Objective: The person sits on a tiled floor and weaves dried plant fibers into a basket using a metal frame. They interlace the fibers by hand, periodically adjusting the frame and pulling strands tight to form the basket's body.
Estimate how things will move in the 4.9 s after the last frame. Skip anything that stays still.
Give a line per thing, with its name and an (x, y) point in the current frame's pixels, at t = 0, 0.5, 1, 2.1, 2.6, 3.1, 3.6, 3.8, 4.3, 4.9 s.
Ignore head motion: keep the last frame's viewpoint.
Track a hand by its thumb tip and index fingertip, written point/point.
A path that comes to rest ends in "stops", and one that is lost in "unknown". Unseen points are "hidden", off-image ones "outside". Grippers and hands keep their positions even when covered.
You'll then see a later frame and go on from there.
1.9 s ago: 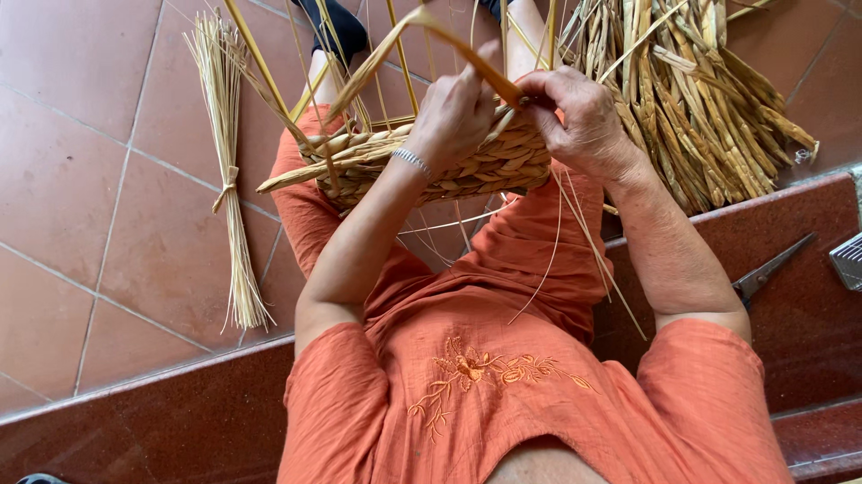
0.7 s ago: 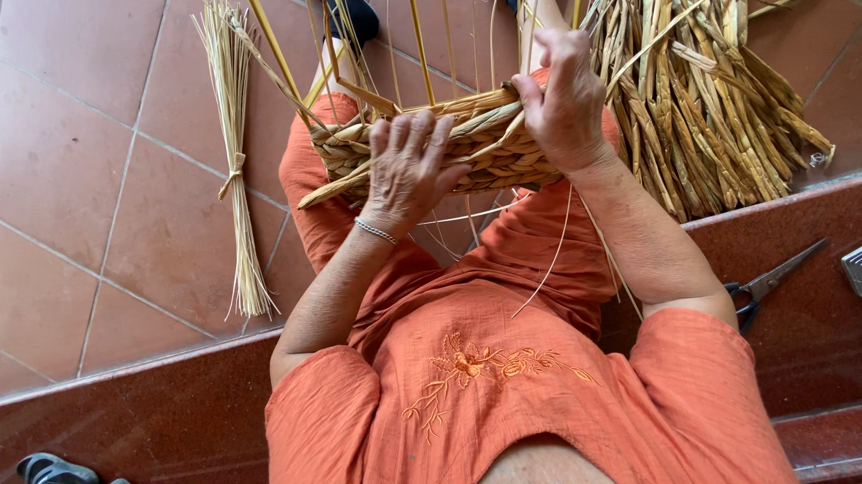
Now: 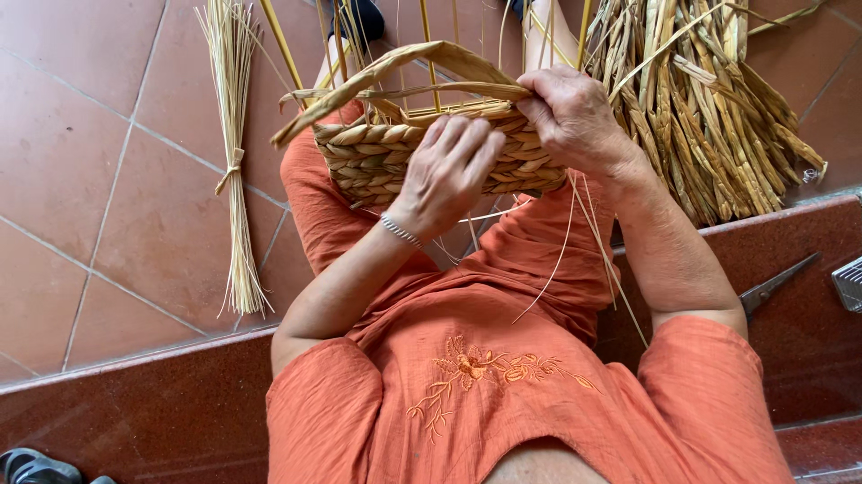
left hand: (484, 135)/(490, 116) (477, 77)/(481, 71) (465, 154)/(470, 148) (429, 85)/(419, 40) (414, 160)/(405, 162) (409, 178)/(398, 123) (417, 111)/(418, 95) (460, 128)/(469, 109) (399, 91)/(394, 46) (498, 62)/(486, 48)
right hand: (521, 99)/(519, 93) (525, 98)/(521, 92) (506, 94)/(515, 95) (498, 117)/(501, 108) (513, 82)/(520, 90) (505, 80)/(502, 73) (492, 112)/(491, 95) (497, 103)/(498, 95) stops

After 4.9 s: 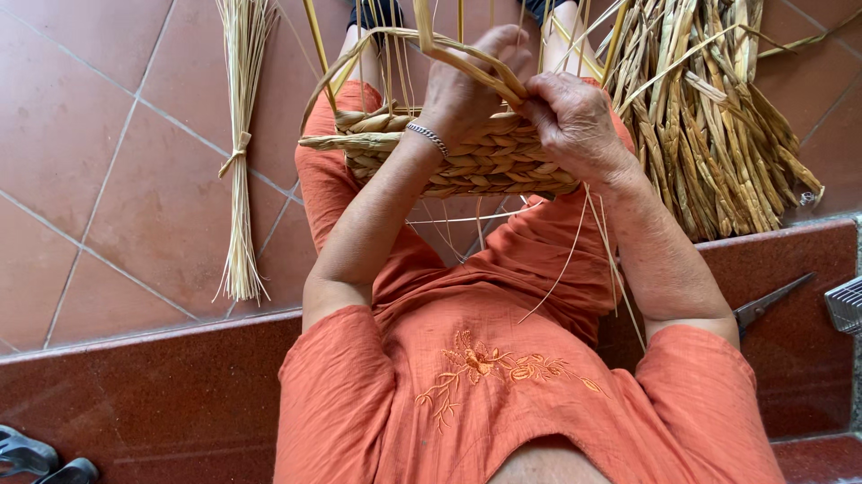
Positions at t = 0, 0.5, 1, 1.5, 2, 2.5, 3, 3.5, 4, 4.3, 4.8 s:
woven basket on metal frame: (461, 148) (465, 146) (464, 144) (467, 143) (469, 143) (478, 139) (478, 142) (475, 144) (489, 138) (479, 141) (468, 141)
left hand: (520, 61)/(508, 46) (459, 135)/(488, 102) (435, 132)/(439, 117) (438, 153)/(443, 128) (447, 161)/(448, 141) (445, 172)/(443, 155) (442, 175)/(442, 160) (448, 175)/(456, 146) (429, 173)/(431, 155) (370, 118)/(363, 112) (362, 141)/(353, 143)
right hand: (517, 104)/(519, 94) (504, 93)/(512, 96) (510, 83)/(508, 78) (530, 26)/(518, 36) (403, 99)/(406, 76) (603, 5)/(616, 11) outside (417, 126)/(401, 106) (612, 33)/(615, 21) (656, 38)/(661, 27) (510, 78)/(516, 75)

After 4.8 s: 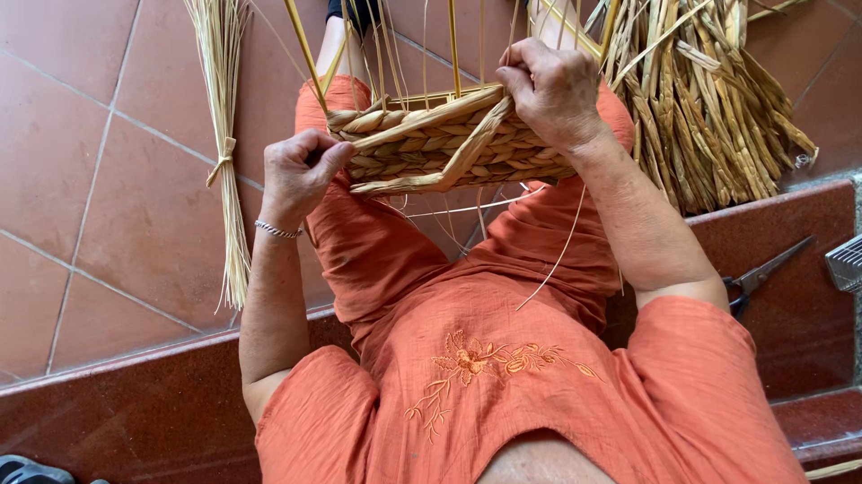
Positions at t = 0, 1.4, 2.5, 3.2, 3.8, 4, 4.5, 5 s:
woven basket on metal frame: (461, 137) (465, 137) (460, 136) (470, 139) (463, 138) (470, 136) (477, 131) (480, 135)
left hand: (352, 145)/(342, 147) (432, 101)/(464, 104) (414, 95)/(414, 82) (456, 70)/(436, 31) (408, 106)/(416, 106) (310, 123)/(325, 124) (373, 171)/(358, 160) (433, 81)/(424, 52)
right hand: (499, 69)/(506, 67) (494, 79)/(499, 73) (472, 112)/(469, 83) (479, 88)/(471, 73) (475, 87)/(473, 70) (473, 84)/(476, 68) (464, 101)/(450, 87) (467, 90)/(467, 82)

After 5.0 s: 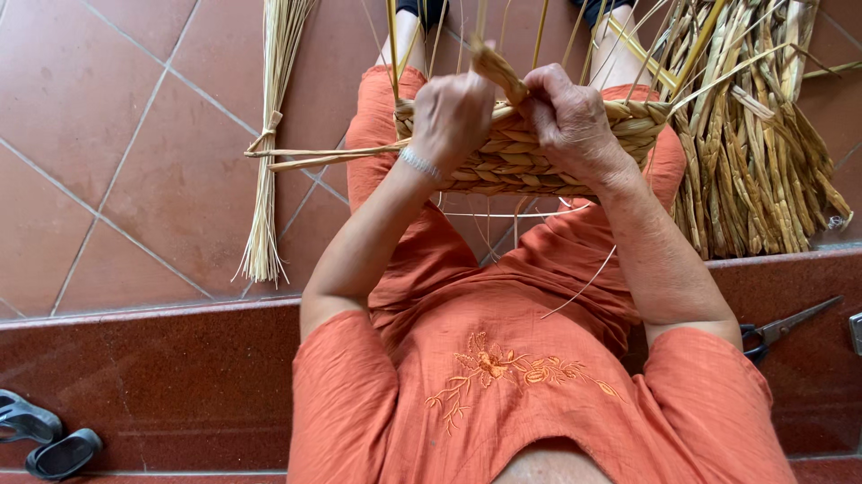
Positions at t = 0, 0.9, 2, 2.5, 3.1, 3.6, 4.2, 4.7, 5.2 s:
woven basket on metal frame: (528, 142) (533, 142) (537, 142) (537, 144) (526, 133) (513, 132) (519, 124) (554, 113) (554, 113)
thick dried fiber strand: hidden hidden hidden hidden hidden hidden (699, 125) (753, 144) (489, 159)
left hand: (490, 83)/(487, 53) (468, 161)/(455, 147) (449, 56)/(455, 67) (453, 120)/(424, 80) (412, 104)/(392, 113) (388, 110)/(364, 112) (388, 104)/(369, 107) (519, 174)/(532, 158) (347, 139)/(368, 119)
right hand: (524, 96)/(527, 88) (507, 83)/(518, 52) (499, 99)/(493, 89) (497, 114)/(488, 102) (660, 86)/(656, 76) (724, 118)/(715, 121) (705, 153)/(716, 152) outside (566, 192)/(558, 196)

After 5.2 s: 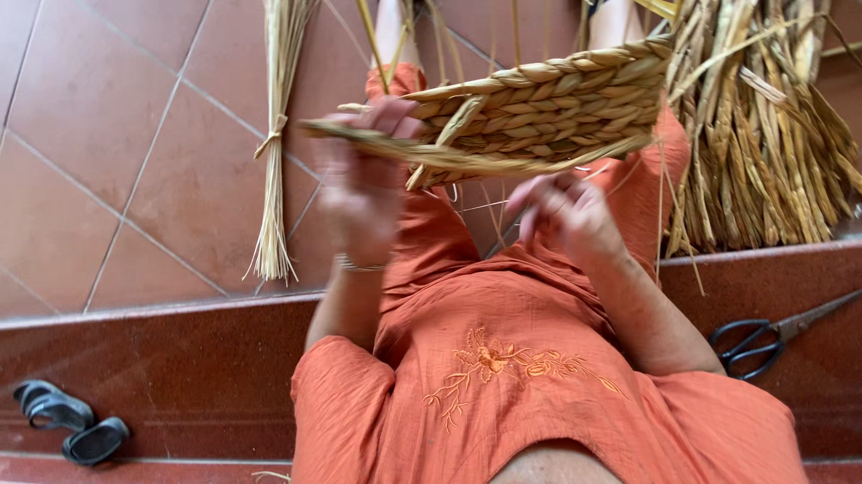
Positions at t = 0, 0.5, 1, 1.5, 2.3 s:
thick dried fiber strand: (465, 159) (97, 195) (365, 131) (373, 112) (400, 82)
left hand: (322, 143)/(342, 123) (193, 108)/(171, 91) (457, 87)/(447, 82) (456, 109)/(447, 79) (419, 88)/(412, 57)
right hand: (549, 188)/(541, 193) (473, 84)/(474, 64) (481, 89)/(481, 85) (469, 57)/(474, 43) (461, 86)/(448, 69)

